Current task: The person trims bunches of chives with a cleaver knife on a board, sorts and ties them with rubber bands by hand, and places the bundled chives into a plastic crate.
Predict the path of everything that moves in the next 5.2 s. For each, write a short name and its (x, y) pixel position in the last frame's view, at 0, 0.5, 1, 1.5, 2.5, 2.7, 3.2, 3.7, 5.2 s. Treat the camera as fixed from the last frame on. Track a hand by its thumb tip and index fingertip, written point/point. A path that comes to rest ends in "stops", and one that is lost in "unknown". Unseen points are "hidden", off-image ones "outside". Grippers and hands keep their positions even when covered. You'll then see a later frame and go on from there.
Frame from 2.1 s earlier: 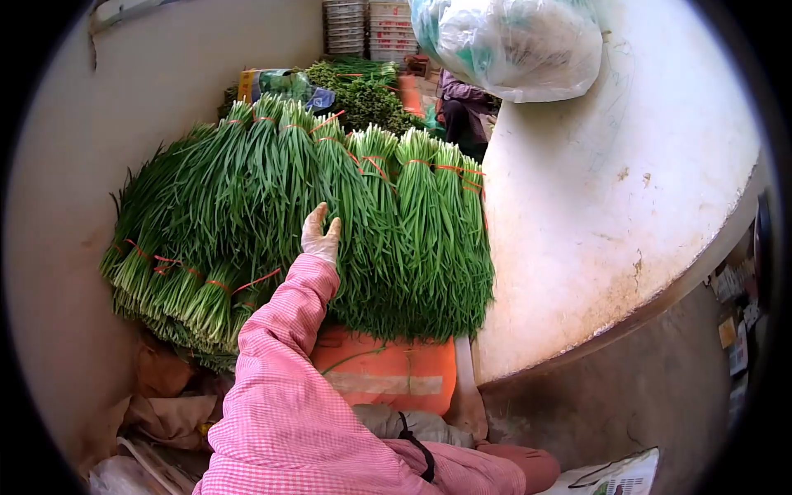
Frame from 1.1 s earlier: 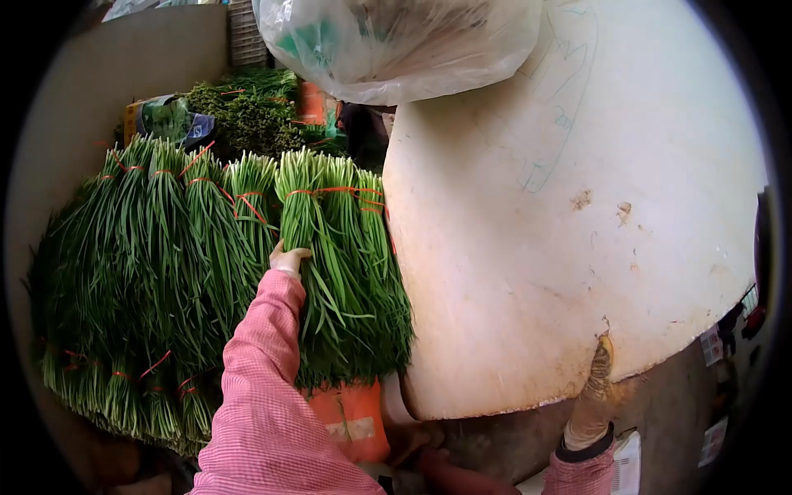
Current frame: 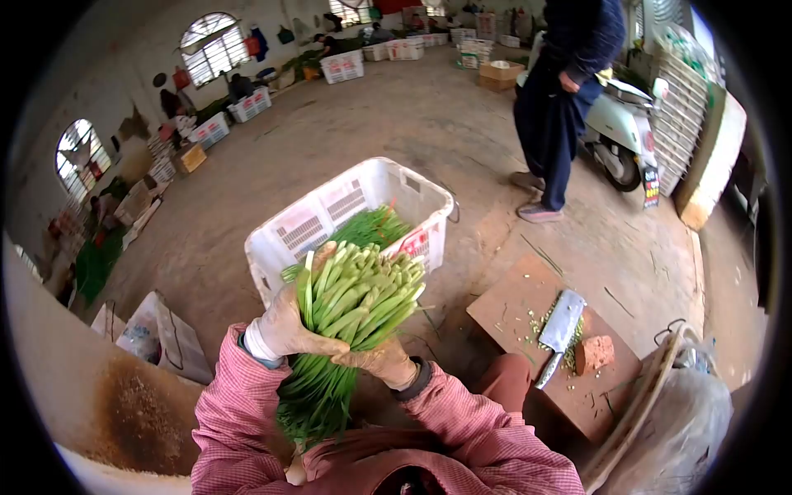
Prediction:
bunch of green chives with red tie: (337, 340) (439, 311) (473, 312) (471, 316) (463, 318) (461, 318) (457, 302) (372, 315) (258, 410)
steel cleaver knife: (561, 327) (561, 327) (563, 323) (560, 318) (541, 326) (535, 303) (554, 313) (553, 320) (553, 320)
left hand: (346, 355)/(328, 252) (439, 302)/(450, 246) (520, 328)/(529, 298) (526, 339)/(532, 300) (528, 333)/(529, 306) (526, 332)/(528, 306) (459, 316)/(454, 265) (320, 417)/(306, 370) (262, 434)/(261, 423)
right hand: (339, 355)/(344, 299) (511, 270)/(489, 271) (561, 358)/(577, 346) (553, 342)/(559, 332) (547, 350)/(551, 351) (542, 325)/(547, 328) (539, 321)/(521, 337) (397, 338)/(368, 344) (281, 445)/(280, 427)

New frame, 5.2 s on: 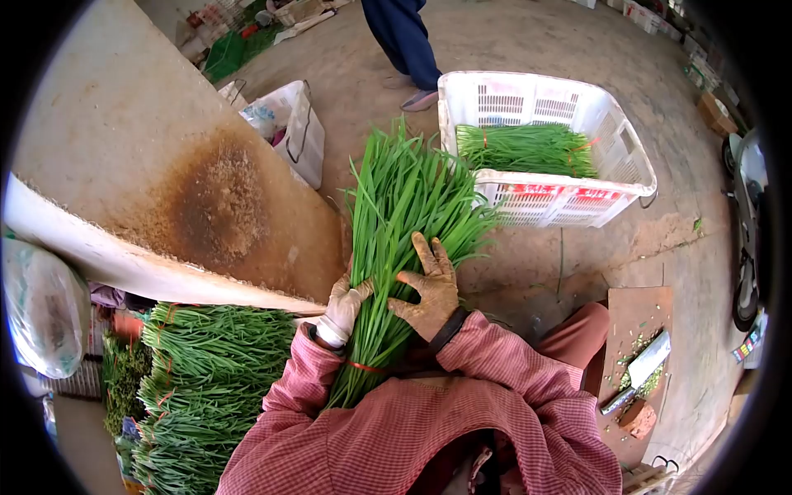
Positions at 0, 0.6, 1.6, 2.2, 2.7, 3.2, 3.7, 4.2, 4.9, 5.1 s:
bunch of green chives with red tie: (394, 254) (393, 257) (416, 259) (415, 260) (413, 261) (416, 263) (426, 262) (431, 272) (434, 206) (379, 204)
left hand: (374, 280)/(379, 266) (371, 275)/(374, 262) (392, 287)/(391, 268) (381, 285)/(385, 274) (383, 284)/(387, 270) (383, 282)/(388, 272) (395, 285)/(396, 270) (409, 298)/(406, 280) (367, 248)/(383, 238) (346, 200)/(377, 209)
right hand: (389, 305)/(400, 284) (405, 312)/(402, 300) (471, 231)/(468, 233) (507, 238)/(511, 228) (525, 251)/(527, 220) (484, 261)/(486, 231) (510, 245)/(515, 243) (464, 201)/(468, 193) (429, 282)/(417, 263) (375, 300)/(365, 274)

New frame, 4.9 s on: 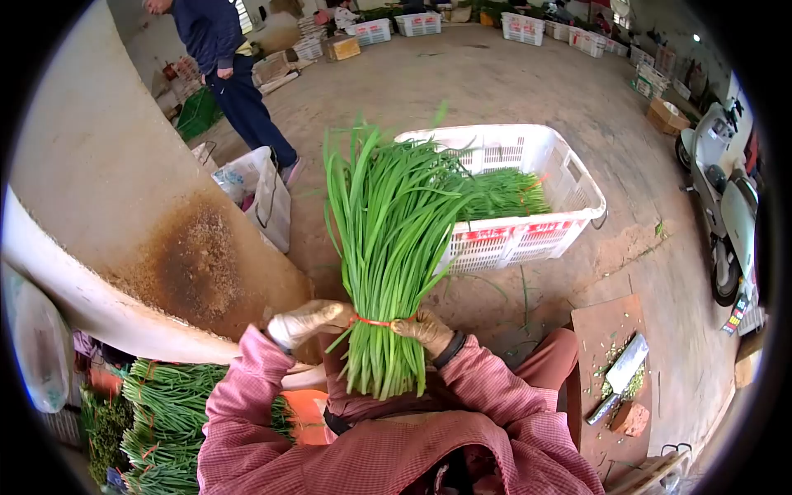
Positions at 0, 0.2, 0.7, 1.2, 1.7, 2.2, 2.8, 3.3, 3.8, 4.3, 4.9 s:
bunch of green chives with red tie: (389, 260) (341, 262) (378, 329) (370, 330) (375, 327) (382, 328) (386, 327) (382, 327) (376, 330) (377, 280) (425, 312)
left hand: (333, 300)/(347, 292) (312, 260)/(340, 267) (347, 344)/(348, 334) (355, 345)/(354, 334) (354, 348)/(354, 333) (367, 354)/(363, 334) (373, 356)/(371, 334) (379, 354)/(374, 332) (369, 344)/(370, 327) (341, 241)/(346, 237) (415, 342)/(437, 283)
right hand: (390, 326)/(379, 311) (344, 345)/(334, 324) (453, 308)/(445, 308) (428, 341)/(427, 323) (397, 369)/(400, 359) (419, 296)/(418, 291) (423, 274)/(420, 263) (428, 280)/(425, 276) (430, 299)/(434, 269) (357, 331)/(334, 308) (423, 209)/(432, 176)

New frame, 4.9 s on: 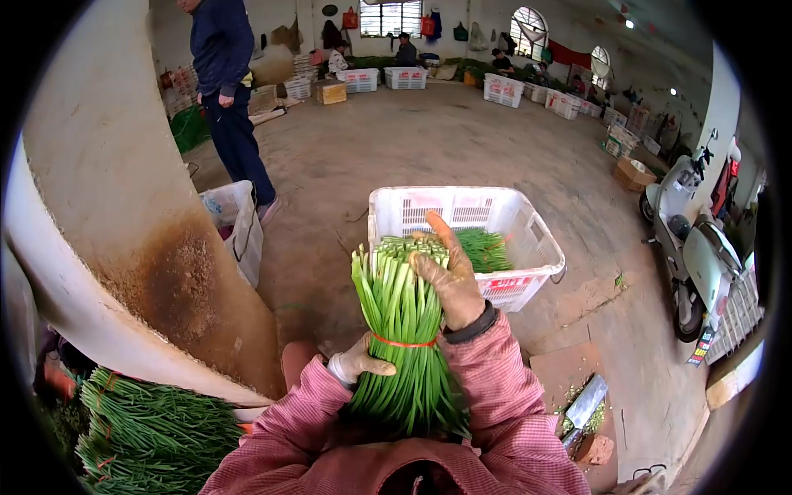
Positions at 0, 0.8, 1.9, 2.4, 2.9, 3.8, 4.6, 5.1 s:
bunch of green chives with red tie: (403, 346) (348, 405) (316, 394) (332, 353) (342, 307) (446, 230) (440, 258) (444, 255)
left hand: (393, 374)/(411, 325) (324, 396)/(356, 375) (293, 375)/(334, 369) (354, 357)/(325, 303) (371, 297)/(335, 201) (386, 263)/(368, 256) (388, 258)/(375, 235) (399, 263)/(404, 247)
right hand: (411, 260)/(418, 233) (423, 298)/(412, 301) (459, 287)/(462, 280) (331, 365)/(344, 309) (368, 313)/(371, 274) (438, 245)/(427, 229) (410, 264)/(404, 251) (449, 270)/(445, 243)

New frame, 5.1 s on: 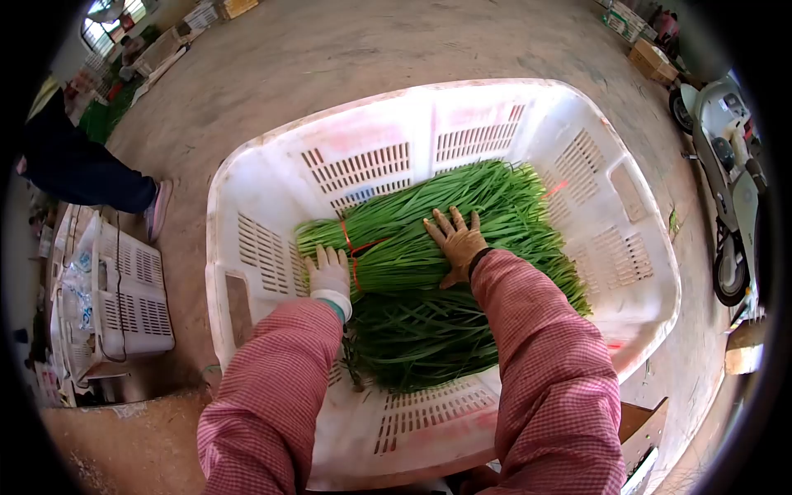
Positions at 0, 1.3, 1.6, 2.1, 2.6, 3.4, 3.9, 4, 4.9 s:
bunch of green chives with red tie: (427, 254) (427, 219) stops
right hand: (443, 285)/(426, 220) outside unknown

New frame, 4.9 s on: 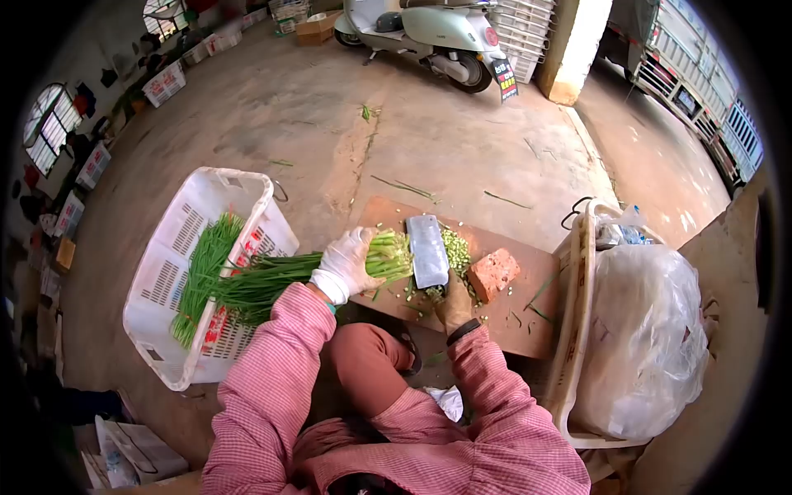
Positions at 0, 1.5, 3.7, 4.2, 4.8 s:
bunch of green chives with red tie: (316, 269) (322, 295) (173, 465) (171, 482) (182, 439)
steel cleaver knife: (428, 255) (422, 265) (361, 351) stops
left hand: (379, 278)/(375, 235) (406, 286)/(398, 260) (161, 493)/(151, 470) outside/(159, 486) (211, 474)/(202, 465)
right hand: (428, 296)/(446, 268) (433, 296)/(442, 302) (224, 448)/(205, 453) (245, 475)/(237, 475) (192, 449)/(180, 414)

